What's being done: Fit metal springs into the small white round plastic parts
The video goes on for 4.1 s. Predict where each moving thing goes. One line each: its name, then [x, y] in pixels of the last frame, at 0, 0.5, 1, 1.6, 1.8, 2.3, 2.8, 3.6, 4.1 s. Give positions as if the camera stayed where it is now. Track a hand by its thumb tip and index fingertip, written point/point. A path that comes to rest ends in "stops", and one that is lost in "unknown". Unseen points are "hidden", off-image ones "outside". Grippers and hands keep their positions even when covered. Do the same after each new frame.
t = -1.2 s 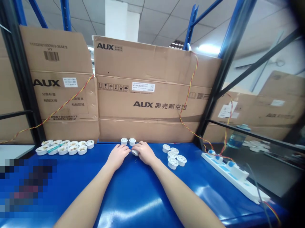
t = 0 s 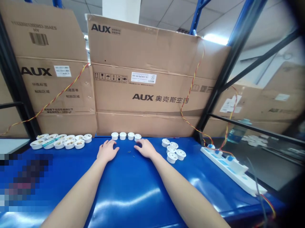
small white round plastic part: [165, 142] hidden hidden [141, 141] [141, 141] [136, 143] [123, 144] [116, 142] [116, 141]
small white round plastic part: [174, 146] [174, 146] [170, 144] [157, 144] [153, 144] [141, 144] [136, 145] [144, 141] [137, 140]
left hand: [118, 147]/[117, 144] [118, 146]/[117, 144] [119, 147]/[117, 146] [119, 147]/[117, 145] [119, 147]/[117, 146] [122, 146]/[123, 143] [124, 147]/[126, 140] [117, 144]/[115, 138] [114, 143]/[115, 144]
right hand: [135, 146]/[136, 143] [153, 142]/[160, 135] [150, 147]/[155, 140] [142, 142]/[141, 135] [144, 145]/[141, 136] [137, 147]/[137, 139] [136, 150]/[131, 140] [140, 143]/[142, 137] [140, 144]/[140, 143]

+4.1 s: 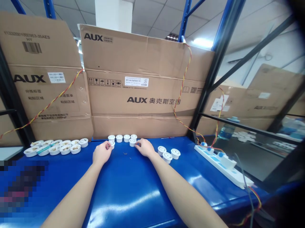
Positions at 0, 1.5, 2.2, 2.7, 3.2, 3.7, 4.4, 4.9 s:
small white round plastic part: [162, 150] hidden [137, 143] [137, 149] [128, 149] [123, 150] [118, 148] [118, 146]
small white round plastic part: [167, 157] hidden hidden hidden [135, 150] [134, 150] [136, 147] [127, 146]
left hand: [110, 146]/[111, 147] [113, 147]/[115, 148] [129, 162]/[136, 156] [128, 166]/[138, 163] [126, 154]/[130, 148] [121, 153]/[128, 145] [119, 151]/[118, 143] [119, 151]/[120, 151]
right hand: [136, 145]/[136, 145] [145, 153]/[146, 144] [136, 147]/[135, 141] [138, 153]/[133, 146] [133, 157]/[131, 146] [137, 152]/[131, 147] [136, 151]/[138, 145] [129, 153]/[126, 150]

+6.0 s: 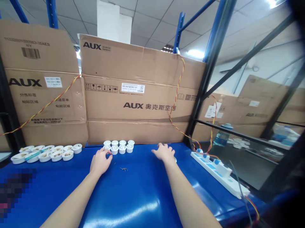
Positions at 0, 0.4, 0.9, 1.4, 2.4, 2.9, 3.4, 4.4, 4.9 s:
small white round plastic part: [174, 160] [158, 156] [140, 151] [141, 150] [127, 158] [137, 149] stops
left hand: [110, 154]/[111, 154] [109, 155]/[110, 153] [111, 157]/[112, 152] [111, 158]/[112, 153] [114, 162]/[117, 163] [117, 164]/[120, 165] stops
right hand: [153, 150]/[159, 146] [146, 151]/[148, 145] [138, 154]/[139, 145] [141, 154]/[140, 145] [132, 159]/[124, 157] [137, 153]/[137, 145] [139, 152]/[142, 155] [133, 160]/[136, 161] [133, 160]/[136, 161]

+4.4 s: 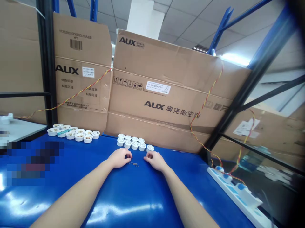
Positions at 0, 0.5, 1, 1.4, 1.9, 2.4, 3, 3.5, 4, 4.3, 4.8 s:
small white round plastic part: [150, 149] [150, 149] [150, 149] [150, 149] [150, 150] [143, 150] [123, 142] [125, 146] [125, 146] [125, 148] [128, 150]
left hand: [130, 159]/[132, 159] [130, 159]/[132, 159] [130, 159]/[132, 159] [131, 159]/[132, 159] [131, 159]/[132, 159] [127, 152]/[131, 146] [127, 145]/[125, 138] [129, 151]/[128, 145] [129, 151]/[128, 143] [127, 152]/[129, 147] [131, 150]/[132, 147]
right hand: [145, 157]/[147, 160] [145, 158]/[147, 160] [144, 158]/[147, 160] [144, 158]/[147, 160] [148, 153]/[149, 148] [138, 150]/[142, 143] [131, 153]/[129, 152] [134, 155]/[133, 156] [136, 156]/[135, 157] [133, 152]/[132, 154] [131, 149]/[131, 151]

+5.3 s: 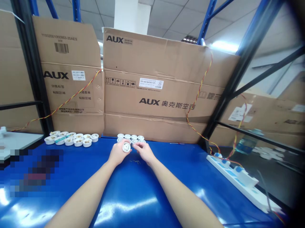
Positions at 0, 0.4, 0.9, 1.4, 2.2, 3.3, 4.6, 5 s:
small white round plastic part: [120, 141] [120, 141] [120, 141] [120, 141] [121, 142] [121, 141] [131, 151] [130, 151]
small white round plastic part: [126, 147] [126, 149] [128, 150] [148, 147] [165, 149] stops
left hand: [130, 150]/[130, 144] [130, 150]/[131, 147] [132, 150]/[134, 147] [126, 150]/[126, 140] [124, 146]/[125, 143] [128, 147]/[127, 140] [129, 155]/[134, 147] [130, 156]/[134, 148]
right hand: [133, 145]/[133, 147] [129, 148]/[128, 150] [128, 150]/[131, 145] [144, 148]/[148, 145] [132, 159]/[131, 162] [133, 146]/[134, 150] [133, 149]/[132, 150] [133, 150]/[131, 151]

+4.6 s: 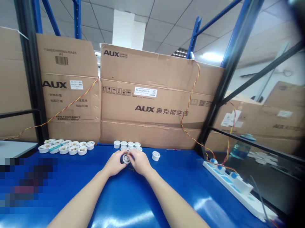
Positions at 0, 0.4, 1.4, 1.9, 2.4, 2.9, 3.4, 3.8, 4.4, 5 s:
small white round plastic part: [126, 158] [126, 158] [142, 156] [148, 156] [154, 156] stops
left hand: [125, 163]/[130, 154] [126, 163]/[130, 155] [122, 157]/[123, 145] [122, 157]/[124, 147] [122, 157]/[122, 154] stops
right hand: [129, 156]/[128, 157] [129, 157]/[127, 158] [139, 157]/[141, 153] [142, 156]/[140, 154] [138, 172]/[136, 169] [137, 173]/[136, 171] [134, 173]/[134, 171] [136, 172]/[135, 171] [137, 171]/[136, 171] [138, 169]/[137, 169]

